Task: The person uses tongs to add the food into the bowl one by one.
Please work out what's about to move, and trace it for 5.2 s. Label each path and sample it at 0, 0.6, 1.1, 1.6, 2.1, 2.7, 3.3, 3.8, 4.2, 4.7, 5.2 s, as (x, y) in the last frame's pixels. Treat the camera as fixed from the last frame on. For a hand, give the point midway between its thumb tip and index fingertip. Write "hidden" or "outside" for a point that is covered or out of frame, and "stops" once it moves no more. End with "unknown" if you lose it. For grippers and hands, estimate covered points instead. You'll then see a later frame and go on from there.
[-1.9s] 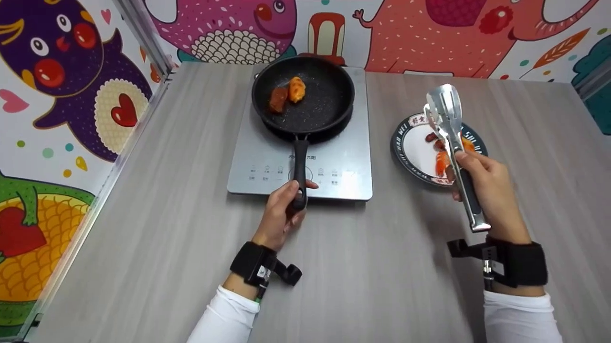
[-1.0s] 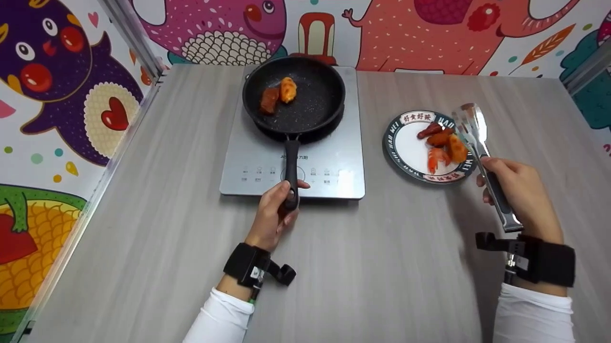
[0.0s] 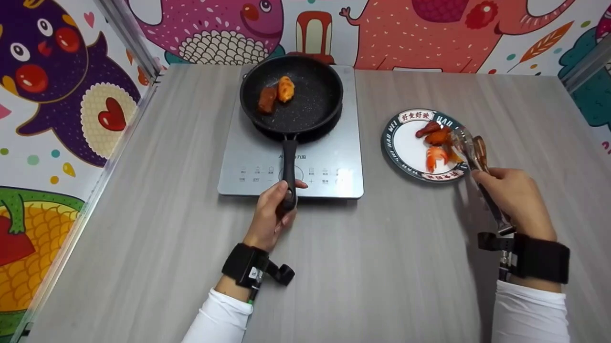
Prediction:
metal tongs with black grip: (480, 176) (478, 179) (474, 178) (474, 177) (480, 174) (472, 165) (439, 145) (395, 119) (368, 106) (347, 98) (333, 97)
yellow-orange chicken wing: (454, 148) (454, 148) (456, 146) (457, 141) (463, 133) (450, 115) (406, 92) (361, 74) (329, 71) (311, 74) (302, 80)
right hand: (476, 177) (477, 177) (470, 175) (469, 176) (474, 171) (466, 161) (429, 145) (392, 122) (363, 111) (341, 103) (327, 103)

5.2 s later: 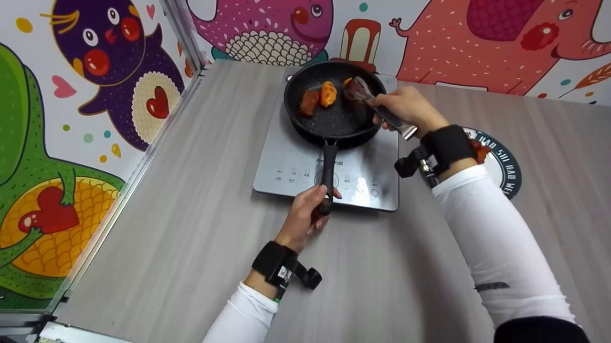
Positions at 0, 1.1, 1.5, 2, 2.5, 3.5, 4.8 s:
metal tongs with black grip: (378, 107) (374, 108) (377, 110) (387, 109) (409, 124) (425, 162) (446, 197)
right hand: (371, 112) (365, 114) (369, 117) (380, 118) (398, 125) (417, 167) (442, 196)

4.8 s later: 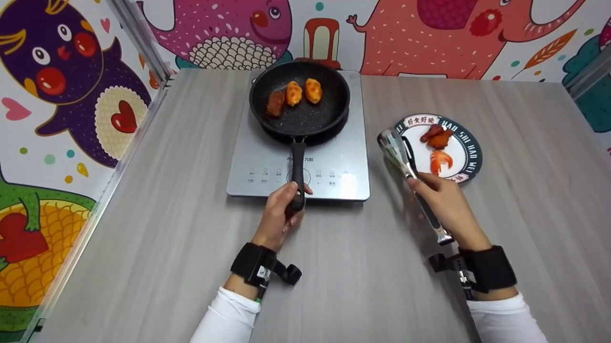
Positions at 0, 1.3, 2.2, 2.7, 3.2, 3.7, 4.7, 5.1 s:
metal tongs with black grip: (413, 181) (470, 190) (462, 195) (465, 197) (467, 197) (466, 188) (420, 163) (392, 142)
orange shrimp: (440, 161) (440, 161) (443, 158) (445, 157) (446, 154) (441, 144) (383, 115) (351, 100)
right hand: (410, 180) (464, 191) (454, 192) (457, 194) (461, 193) (458, 189) (416, 167) (384, 143)

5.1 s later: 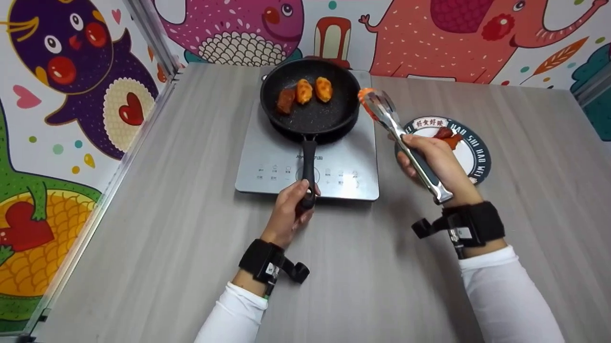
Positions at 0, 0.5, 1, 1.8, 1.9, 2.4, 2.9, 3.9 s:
metal tongs with black grip: (405, 143) (378, 130) (360, 121) (332, 124) (329, 124) (329, 123) (333, 125) (357, 129)
orange shrimp: (367, 99) (338, 95) (318, 99) (297, 113) (296, 114) (296, 118) stops
right hand: (397, 144) (372, 132) (352, 124) (325, 131) (324, 132) (322, 131) (326, 133) (352, 136)

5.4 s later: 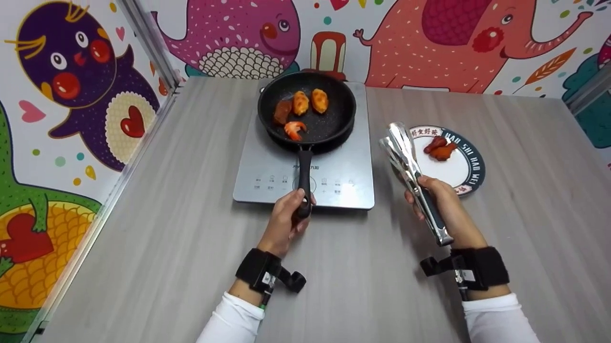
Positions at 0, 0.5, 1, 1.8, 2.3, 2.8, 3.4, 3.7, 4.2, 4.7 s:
metal tongs with black grip: (417, 181) (422, 180) (445, 174) (472, 180) (465, 184) (462, 185) (461, 186) (462, 185) (466, 183) (466, 177)
orange-brown chicken drumstick: (443, 152) (443, 152) (443, 152) (443, 152) (443, 152) (443, 152) (447, 148) (448, 147) (455, 143) (453, 134)
right hand: (411, 184) (419, 190) (443, 181) (471, 175) (469, 179) (464, 179) (461, 181) (463, 181) (468, 179) (465, 173)

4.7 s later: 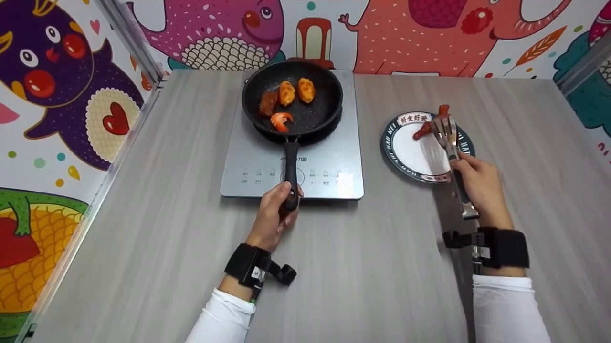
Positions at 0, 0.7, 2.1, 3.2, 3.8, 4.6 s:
metal tongs with black grip: (455, 163) (440, 158) (362, 140) (337, 129) (330, 126) (321, 124)
orange-brown chicken drumstick: (442, 119) (423, 105) (325, 90) (294, 104) (288, 112) (282, 113)
right hand: (454, 159) (439, 150) (357, 133) (326, 129) (322, 130) (318, 132)

